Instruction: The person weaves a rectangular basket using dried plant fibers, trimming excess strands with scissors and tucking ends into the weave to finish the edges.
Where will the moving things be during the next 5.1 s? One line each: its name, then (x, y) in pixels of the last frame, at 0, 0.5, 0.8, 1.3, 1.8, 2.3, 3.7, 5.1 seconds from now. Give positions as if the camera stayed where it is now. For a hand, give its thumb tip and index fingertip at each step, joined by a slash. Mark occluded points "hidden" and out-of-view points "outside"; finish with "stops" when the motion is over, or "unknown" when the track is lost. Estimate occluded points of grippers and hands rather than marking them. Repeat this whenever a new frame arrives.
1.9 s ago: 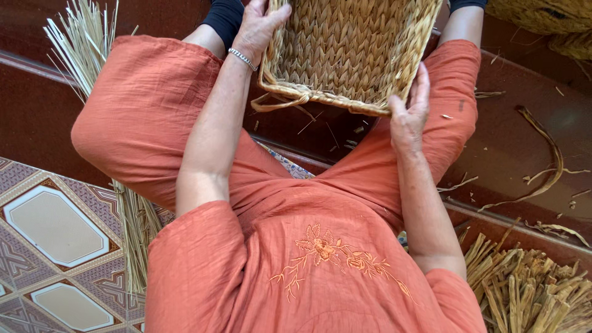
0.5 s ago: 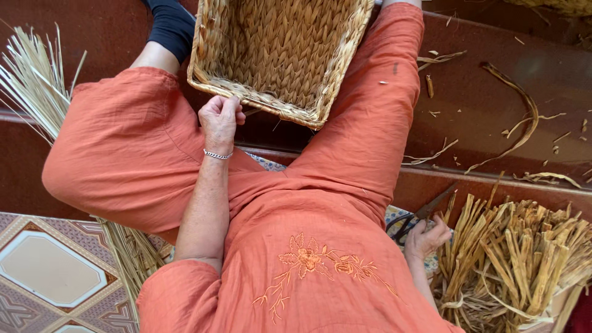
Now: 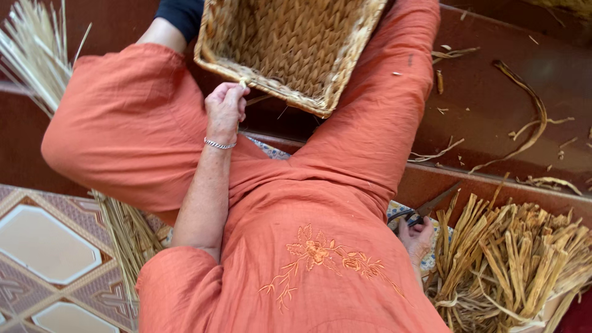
rectangular woven basket: (289, 43) (294, 25) (295, 10) stops
black-handled metal scissors: (421, 212) (470, 215) (396, 143) (317, 101) (302, 78) (305, 86) (304, 91) (269, 100)
long dried fiber strand: (253, 99) (253, 98) (254, 97) (251, 85) (252, 90) (251, 91) (217, 117) (188, 52)
left hand: (240, 85)/(245, 90) (244, 82)/(249, 85) (244, 80)/(248, 82) (249, 91)/(255, 98) (252, 98)/(259, 105) (249, 99)/(256, 105) (207, 88)/(202, 89) (237, 67)/(237, 63)
right hand: (401, 220)/(426, 216) (473, 227)/(462, 218) (429, 162)/(383, 140) (327, 96)/(321, 109) (308, 63)/(307, 90) (304, 81)/(327, 99) (305, 104)/(293, 88) (264, 110)/(281, 102)

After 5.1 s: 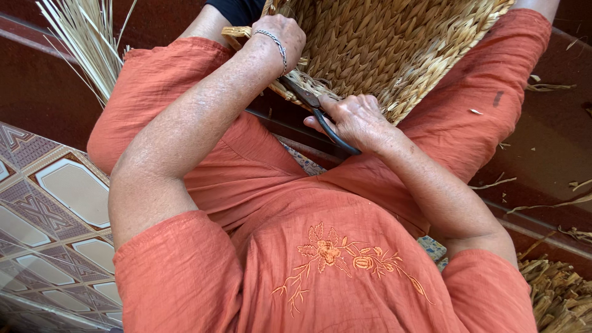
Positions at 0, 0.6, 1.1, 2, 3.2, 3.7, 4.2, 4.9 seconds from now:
black-handled metal scissors: (314, 107) (314, 107) (337, 115) (318, 108) (366, 125) (332, 108) (355, 119) (414, 134)
long dried fiber strand: (236, 32) (236, 32) (239, 38) (235, 37) (242, 64) (235, 66) (234, 69) (237, 86)
left hand: (285, 53)/(286, 46) (284, 58)/(285, 51) (284, 66)/(287, 58) (284, 57)/(285, 51) (301, 78)/(302, 69) (298, 66)/(298, 60) (316, 51)/(322, 41) (320, 89)/(319, 83)
right hand: (307, 120)/(326, 109) (307, 120)/(329, 106) (330, 129)/(338, 111) (308, 124)/(318, 107) (353, 154)/(386, 132) (317, 128)/(339, 110) (347, 133)/(365, 121) (408, 153)/(421, 133)

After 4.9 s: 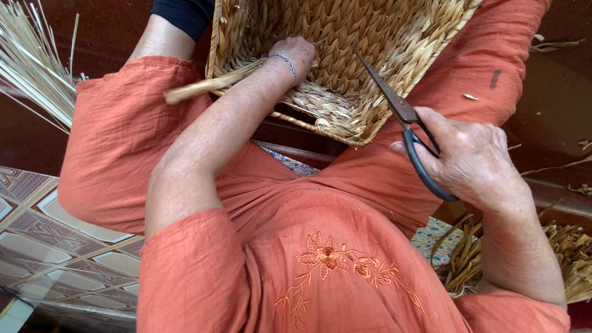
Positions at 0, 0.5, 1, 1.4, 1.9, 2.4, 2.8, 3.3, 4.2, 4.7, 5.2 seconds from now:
black-handled metal scissors: (407, 120) (425, 111) (432, 96) (403, 85) (391, 89) (513, 56) (524, 98) (466, 113) (466, 115) (550, 89) (500, 14)
long dried fiber strand: (213, 83) (229, 79) (240, 86) (243, 85) (241, 82) (243, 77) (249, 93) (249, 97) (245, 108) (226, 130) outside
left hand: (303, 72)/(301, 65) (329, 81)/(327, 79) (364, 103)/(360, 86) (358, 84)/(350, 85) (358, 80)/(351, 81) (390, 94)/(383, 92) (391, 95)/(384, 93) (389, 86)/(383, 86) (381, 28)/(387, 27) (415, 44)/(401, 46) outside
right hand: (402, 142)/(415, 118) (423, 148)/(449, 104) (443, 123)/(459, 84) (413, 114)/(448, 83) (408, 92)/(428, 84) (493, 124)/(543, 40) (512, 151)/(556, 82) (479, 155)/(500, 108) (467, 142)/(489, 106) (563, 111)/(541, 82) (545, 33)/(471, 13)

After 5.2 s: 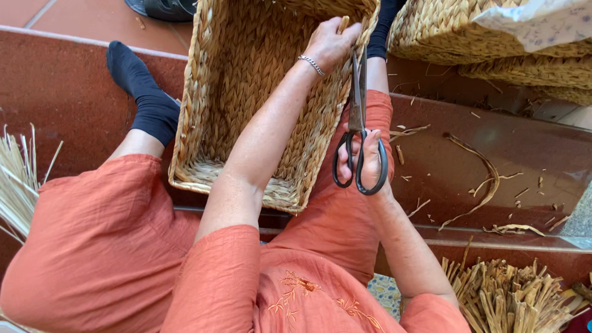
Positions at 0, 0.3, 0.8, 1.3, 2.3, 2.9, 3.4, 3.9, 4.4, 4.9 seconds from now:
rectangular woven basket: (270, 93) (272, 97) (273, 97) (274, 91) (274, 91) (283, 92) (285, 90) (283, 93) (264, 131) (268, 152)
black-handled metal scissors: (358, 125) (355, 121) (355, 97) (343, 129) (403, 151) (223, 82) (212, 72) (219, 65) (379, 131) (414, 192)
long dried fiber strand: (343, 24) (337, 29) (340, 29) (306, 36) (208, 124) (221, 153) (214, 153) (212, 152) (195, 142) (142, 170)
left hand: (371, 16)/(357, 23) (363, 35)/(352, 35) (361, 36)/(352, 42) (319, 47)/(315, 36) (191, 17)/(185, 13) (203, 97)/(193, 102) (208, 103)/(200, 104) (208, 101)/(199, 103) (145, 87)/(138, 87) (201, 188)/(203, 179)
right hand: (381, 132)/(345, 125) (375, 127)/(343, 126) (370, 91)/(343, 107) (354, 135)/(337, 135) (400, 173)/(393, 148) (214, 89)/(223, 79) (198, 82)/(218, 66) (208, 69)/(212, 66) (376, 147)/(372, 134) (407, 197)/(411, 194)

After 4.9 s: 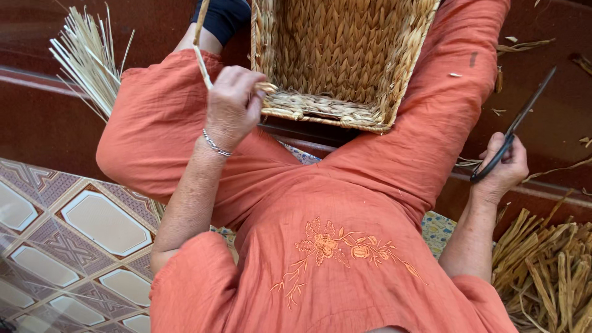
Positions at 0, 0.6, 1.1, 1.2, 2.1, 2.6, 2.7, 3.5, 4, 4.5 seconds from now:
rectangular woven basket: (338, 51) (340, 47) (376, 45) (394, 68) (395, 122) (397, 124) (399, 124) (406, 116) (401, 122) (401, 122)
black-handled metal scissors: (511, 131) (494, 149) (495, 189) (498, 195) (559, 272) (559, 275) (555, 271) (525, 212) (446, 215) (501, 314)
long dried fiber strand: (201, 57) (261, 11) outside outside (304, 73) (317, 71) (318, 67) (324, 21) (305, 180) (416, 136)
left hand: (259, 89)/(262, 77) (303, 105)/(303, 99) (312, 73)/(310, 67) (316, 87)/(315, 78) (323, 177)/(327, 173) (325, 184)/(328, 179) (327, 182)/(330, 176) (343, 122)/(343, 113) (340, 217)/(350, 205) (376, 255)/(401, 260)
right hand: (499, 136)/(505, 134) (480, 149)/(485, 146) (475, 177)/(485, 174) (475, 182)/(491, 178) (469, 244)/(556, 230) (493, 251)/(553, 232) (493, 251)/(551, 227) (480, 199)/(520, 197) (432, 217)/(452, 211) (401, 190)/(392, 172)

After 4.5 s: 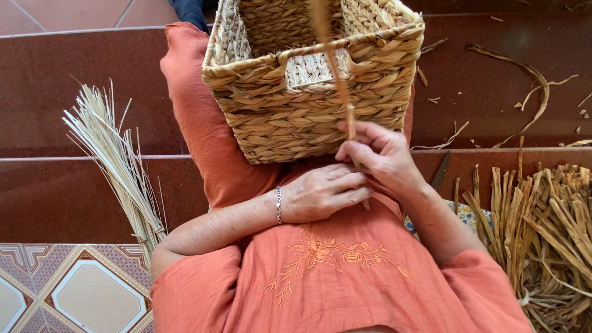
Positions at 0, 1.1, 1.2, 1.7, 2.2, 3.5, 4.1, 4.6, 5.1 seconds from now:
rectangular woven basket: (313, 67) (313, 67) (313, 67) (322, 72) (331, 101) (331, 98) stops
long dried fiber strand: (340, 88) hidden hidden (415, 73) (404, 71) (459, 119) (381, 67) (432, 89) (422, 126)
left hand: (350, 205)/(367, 194) (320, 118)/(336, 113) (332, 128)/(345, 117) (269, 70)/(260, 76) (292, 107)/(290, 70) (359, 79)/(369, 74) (351, 69)/(368, 58) (349, 82)/(363, 77) (348, 80)/(352, 88)
right hand: (352, 143)/(342, 133) (356, 137)/(361, 116) (339, 134)/(340, 120) (412, 90)/(411, 94) (407, 82)/(414, 81) (389, 97)/(380, 72) (392, 73)/(394, 62) (398, 73)/(409, 64) (425, 126)/(428, 105)

